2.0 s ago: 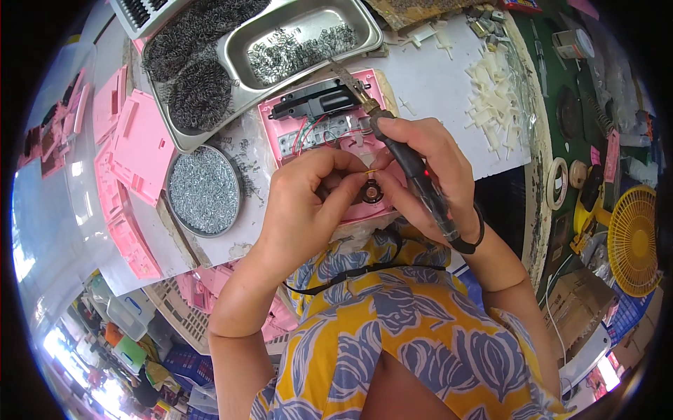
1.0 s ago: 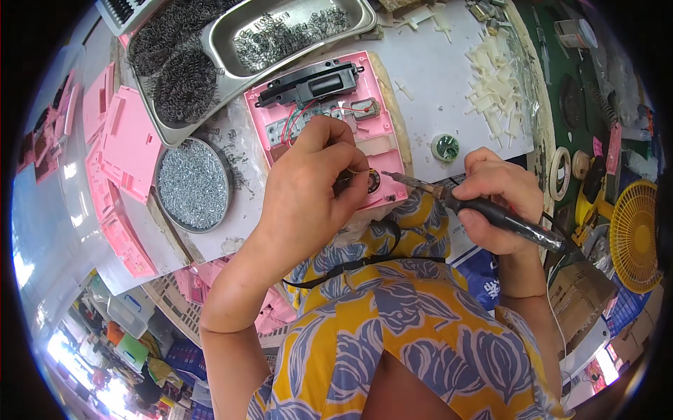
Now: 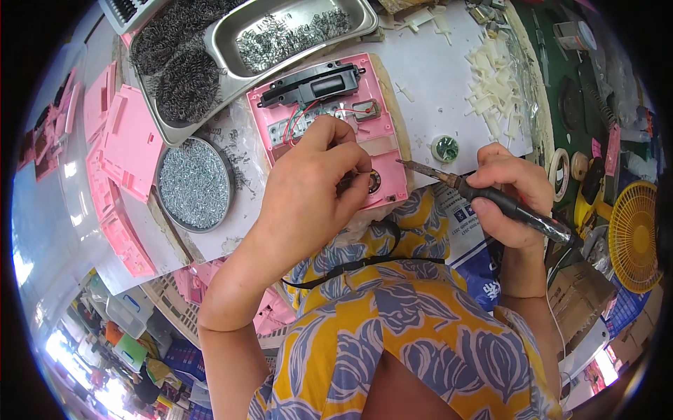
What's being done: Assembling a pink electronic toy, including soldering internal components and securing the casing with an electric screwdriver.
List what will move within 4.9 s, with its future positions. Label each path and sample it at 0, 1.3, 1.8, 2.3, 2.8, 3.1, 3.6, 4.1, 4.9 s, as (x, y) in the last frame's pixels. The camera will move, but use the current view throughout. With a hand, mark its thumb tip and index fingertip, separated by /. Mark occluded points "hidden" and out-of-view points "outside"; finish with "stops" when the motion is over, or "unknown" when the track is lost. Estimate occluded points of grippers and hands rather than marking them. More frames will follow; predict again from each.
black soldering iron: (492, 196) (478, 207) (590, 201) (623, 145) (615, 122) stops
left hand: (356, 180)/(359, 167) (367, 183)/(368, 174) (358, 182)/(361, 175) (351, 181)/(362, 169) (312, 147)/(323, 132) (351, 140)/(370, 114) (329, 138)/(343, 113) (329, 146)/(341, 120) (325, 208)/(354, 141)
right hand: (470, 206)/(472, 181) (449, 216)/(450, 194) (580, 189)/(581, 171) (620, 139)/(620, 137) (380, 207)/(380, 176) (384, 189)/(389, 163) (374, 114)/(393, 108) (366, 128)/(369, 120) unknown

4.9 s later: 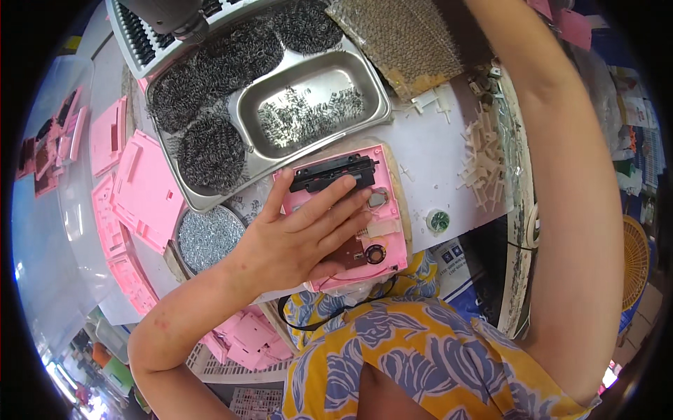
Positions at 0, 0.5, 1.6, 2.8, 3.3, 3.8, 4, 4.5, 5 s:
pink back cover with slot: hidden hidden (548, 145) (357, 219) (346, 222) stops
gray electric screwdriver: (168, 15) (168, 15) (168, 15) hidden hidden hidden (282, 35) (530, 88) (568, 163)
left hand: (336, 269)/(363, 214) (353, 272)/(367, 201) (381, 250)/(381, 181) (326, 212)/(283, 154) (311, 256)/(294, 222) (213, 224)/(209, 230) (207, 222)/(202, 233) (226, 222)/(220, 227) (306, 266)/(307, 263)

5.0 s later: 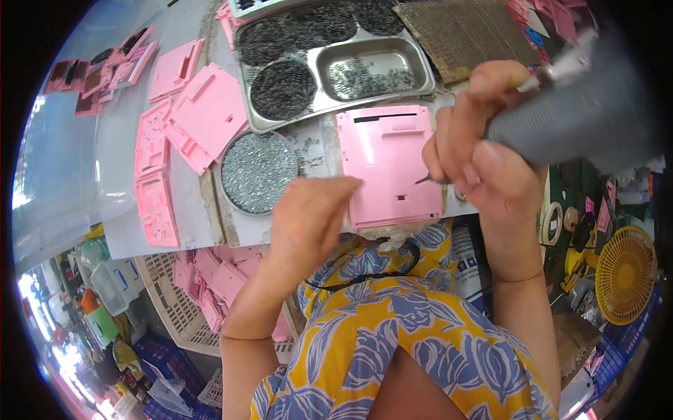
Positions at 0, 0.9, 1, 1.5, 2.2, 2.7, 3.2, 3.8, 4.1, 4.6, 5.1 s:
gray electric screwdriver: (568, 118) (571, 242) (568, 245) (589, 240) (570, 182) (592, 158) (589, 200) (564, 213) (605, 206) (593, 210) (588, 197)
left hand: (347, 196)/(350, 190) (419, 202)/(404, 204) (421, 204)/(399, 209) (426, 223)/(428, 213) (280, 163)/(271, 153) (246, 155)/(238, 163) (365, 202)/(367, 192) (401, 220)/(403, 200) (396, 217)/(407, 179) (394, 214)/(415, 178) (398, 217)/(407, 192)
right hand: (484, 156)/(472, 74) (490, 232)/(504, 200) (483, 237)/(498, 208) (512, 255)/(525, 210) (482, 166)/(496, 135) (524, 149)/(517, 96) (507, 219)/(513, 154) (472, 227)/(480, 177) (564, 211)/(567, 155) (561, 218)/(561, 160) (548, 201)/(549, 156)

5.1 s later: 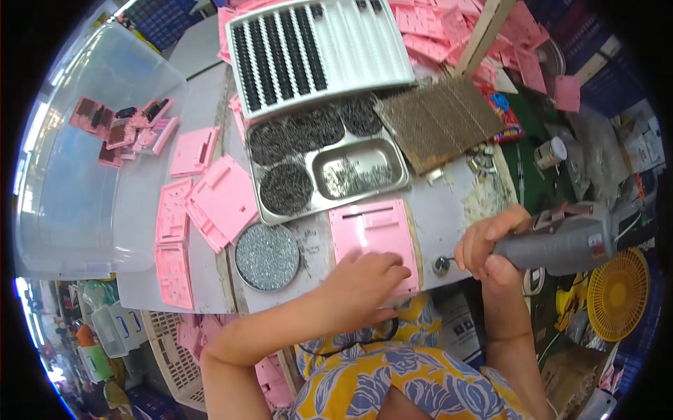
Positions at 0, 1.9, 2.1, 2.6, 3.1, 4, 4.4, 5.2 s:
gray electric screwdriver: (547, 246) (473, 202) (437, 205) (406, 156) (392, 192) (366, 226) (376, 239) (320, 323)
left hand: (383, 291)/(388, 271) (368, 252)/(363, 245) (363, 255)/(357, 247) (315, 241)/(302, 246) (338, 245)/(333, 237) (290, 248)/(284, 250) (344, 273)/(339, 269) (319, 267)/(310, 247)
right hand: (488, 265)/(491, 228) (412, 214)/(416, 177) (364, 226)/(380, 195) (323, 192)/(333, 176) (309, 220)/(323, 186) (312, 257)/(325, 240) (307, 263)/(331, 235) (331, 330)/(338, 319)

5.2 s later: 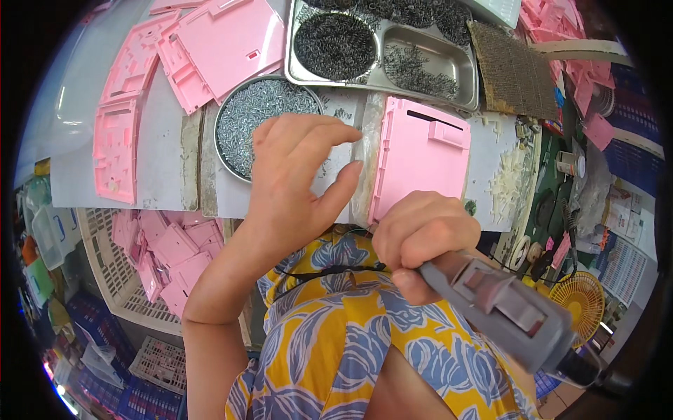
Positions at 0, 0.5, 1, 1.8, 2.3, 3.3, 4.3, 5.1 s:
pink back cover with slot: (421, 166) (448, 195) hidden hidden hidden hidden hidden hidden
gray electric screwdriver: (500, 307) (616, 303) (622, 195) hidden hidden hidden hidden hidden
pink toy body with electronics: hidden hidden hidden (356, 24) (416, 171) (427, 165) stops
left hand: (349, 167)/(354, 135) (442, 181)/(436, 151) (127, 70)/(119, 75) (320, 153)/(314, 129) (381, 236)/(399, 227) (397, 261)/(412, 248) (360, 238)/(367, 224) (366, 238)/(372, 226)
right hand: (384, 276)/(404, 263) (625, 323)/(636, 282) (589, 216)/(589, 123) (392, 99)/(345, 58) (451, 182)/(454, 191) (441, 266)/(441, 243) (371, 233)/(380, 225) unknown

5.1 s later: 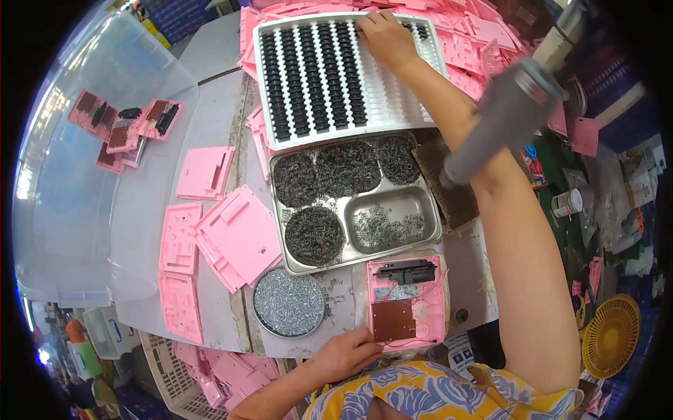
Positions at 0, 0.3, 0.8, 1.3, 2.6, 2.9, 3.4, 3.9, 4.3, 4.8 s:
white plastic latch: hidden hidden hidden hidden hidden (486, 244) (491, 258) (436, 325) (475, 310) (433, 310)
small metal spring: hidden hidden hidden hidden hidden hidden hidden (407, 322) (459, 310) (420, 309)
left hand: (379, 357)/(382, 348) (379, 353)/(382, 345) (374, 353)/(379, 345) (374, 353)/(377, 346) (374, 352)/(376, 344) (397, 216)/(389, 211) (402, 196)/(395, 184) (400, 320)/(411, 321) (426, 326)/(421, 314) (403, 334)/(411, 326)
right hand: (363, 34)/(362, 27) (414, 9)/(415, 2) (433, 330)/(433, 322) (422, 335)/(430, 327) (488, 291)/(484, 279) (482, 250)/(484, 237) (487, 268)/(489, 249) (438, 335)/(438, 319) (474, 321)/(470, 304) (446, 316)/(446, 303)

